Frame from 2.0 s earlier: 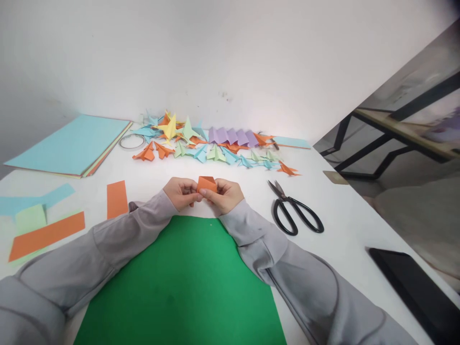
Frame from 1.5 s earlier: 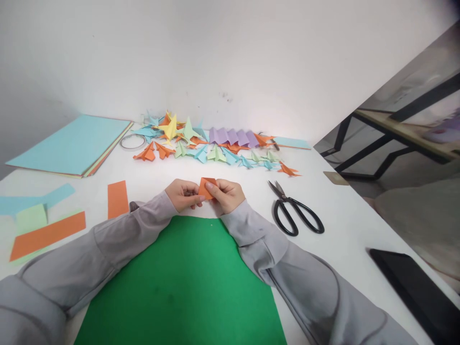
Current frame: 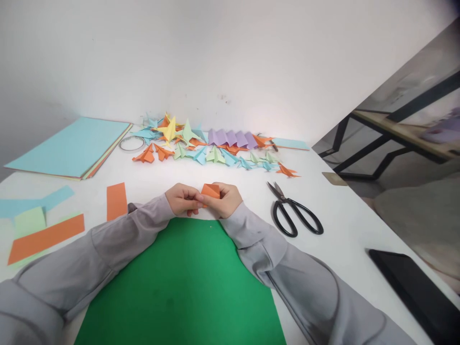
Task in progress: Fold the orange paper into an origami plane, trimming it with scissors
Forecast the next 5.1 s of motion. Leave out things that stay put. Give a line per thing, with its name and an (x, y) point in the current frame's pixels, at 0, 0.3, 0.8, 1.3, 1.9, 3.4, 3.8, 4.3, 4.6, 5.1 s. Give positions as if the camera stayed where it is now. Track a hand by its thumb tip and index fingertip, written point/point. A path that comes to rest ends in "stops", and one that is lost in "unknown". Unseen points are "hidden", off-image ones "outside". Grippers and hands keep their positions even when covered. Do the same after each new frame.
folded orange origami paper: (210, 192) (210, 192) (210, 202) (209, 187) (208, 186) (203, 185) (200, 190) (201, 189) (200, 193) (199, 196)
left hand: (208, 207)/(201, 207) (207, 208)/(202, 208) (209, 208)/(201, 211) (210, 198)/(200, 201) (203, 196)/(200, 199) (199, 189)/(200, 174) (199, 198)/(209, 183) (200, 189)/(197, 183) stops
right hand: (194, 197)/(209, 200) (193, 196)/(209, 198) (204, 185)/(209, 200) (199, 190)/(204, 196) (216, 174)/(208, 191) (208, 180)/(208, 180) (204, 184)/(205, 183) (201, 190)/(201, 183) stops

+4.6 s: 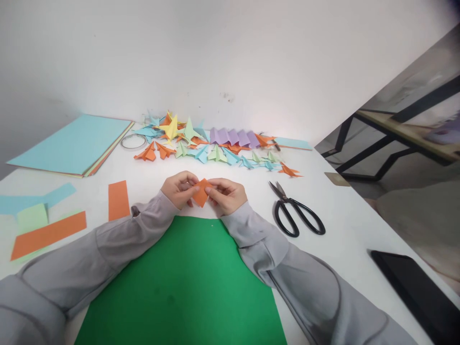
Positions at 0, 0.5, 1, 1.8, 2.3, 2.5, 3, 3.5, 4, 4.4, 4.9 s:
left hand: (205, 189)/(198, 184) (202, 188)/(197, 184) (203, 190)/(205, 177) (208, 200)/(207, 176) (208, 191)/(204, 177) (208, 190)/(204, 175) (205, 199)/(213, 183) (202, 196)/(210, 187) (203, 187)/(207, 184) (203, 189)/(206, 185) (199, 194)/(205, 184)
right hand: (204, 188)/(205, 184) (206, 189)/(205, 183) (209, 185)/(210, 181) (208, 188)/(207, 179) (213, 188)/(206, 180) (214, 187)/(208, 179) (213, 184)/(208, 179) (212, 184)/(206, 182) (213, 179)/(202, 183) (209, 193)/(202, 182) (205, 193)/(202, 187)

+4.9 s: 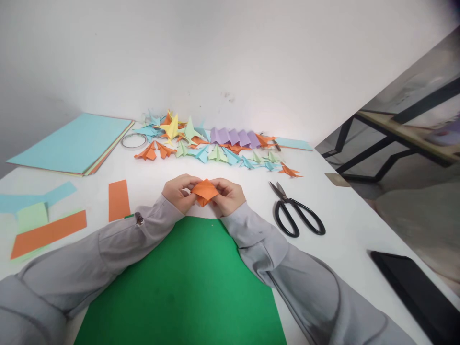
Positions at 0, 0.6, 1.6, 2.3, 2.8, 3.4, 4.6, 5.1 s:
left hand: (199, 193)/(205, 184) (194, 192)/(204, 183) (196, 191)/(201, 185) (201, 180)/(205, 182) (204, 179)/(200, 194) (205, 184)/(199, 194) (207, 189)/(203, 189) (204, 188)/(199, 189)
right hand: (205, 193)/(203, 187) (205, 193)/(202, 187) (206, 189)/(204, 186) (205, 186)/(205, 187) (201, 190)/(201, 191) (202, 193)/(204, 197) (202, 189)/(202, 191) (202, 188)/(199, 189)

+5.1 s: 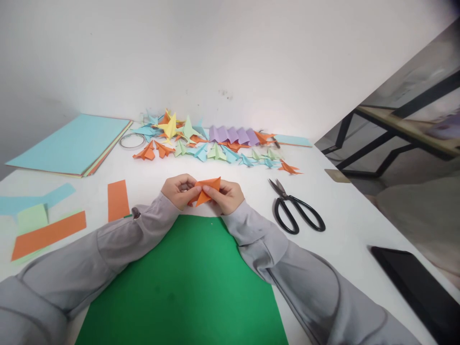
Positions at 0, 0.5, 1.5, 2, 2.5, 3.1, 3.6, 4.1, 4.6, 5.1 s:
folded orange origami paper: (206, 190) (206, 194) (206, 196) (207, 196) (210, 197) (210, 197) (210, 198) (209, 195) stops
left hand: (203, 187)/(198, 188) (204, 187)/(200, 193) (207, 192)/(201, 189) (204, 194)/(203, 196) (204, 200)/(212, 203) (208, 203)/(213, 205) (209, 209)/(210, 211) (209, 204)/(211, 195) (207, 205)/(214, 209) (202, 187)/(203, 186)
right hand: (201, 187)/(199, 188) (199, 191)/(203, 189) (200, 194)/(203, 190) (200, 196)/(202, 191) (199, 197)/(199, 194) (203, 198)/(198, 194) (202, 200)/(196, 195) (200, 195)/(199, 190) stops

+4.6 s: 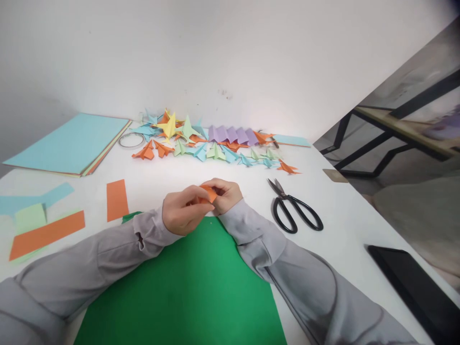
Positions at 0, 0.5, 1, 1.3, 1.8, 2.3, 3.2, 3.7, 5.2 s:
folded orange origami paper: (209, 195) (206, 195) (204, 182) (202, 183) (199, 183) (197, 184) (206, 191) (204, 195) (202, 188)
left hand: (206, 204)/(213, 209) (201, 187)/(202, 185) (201, 180)/(194, 181) (202, 180)/(194, 182) (202, 180)/(193, 182) (203, 182)/(193, 183) (203, 187)/(200, 186) (201, 189)/(204, 188) (205, 184)/(201, 181)
right hand: (200, 194)/(198, 189) (201, 191)/(202, 188) (217, 173)/(207, 187) (209, 180)/(205, 182) (205, 183)/(203, 183) (203, 183)/(202, 184) (201, 191)/(198, 189) (204, 197)/(198, 194) (211, 179)/(200, 188)

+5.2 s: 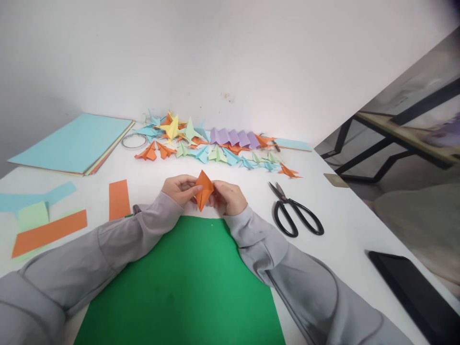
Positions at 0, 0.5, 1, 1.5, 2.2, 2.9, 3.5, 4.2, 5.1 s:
right hand: (213, 181)/(201, 190) (205, 186)/(200, 185) (203, 186)/(201, 188) (206, 186)/(203, 188) (206, 186)/(203, 188) (204, 190)/(198, 192) (206, 188)/(199, 192) (204, 188)/(199, 190) (207, 183)/(205, 194)

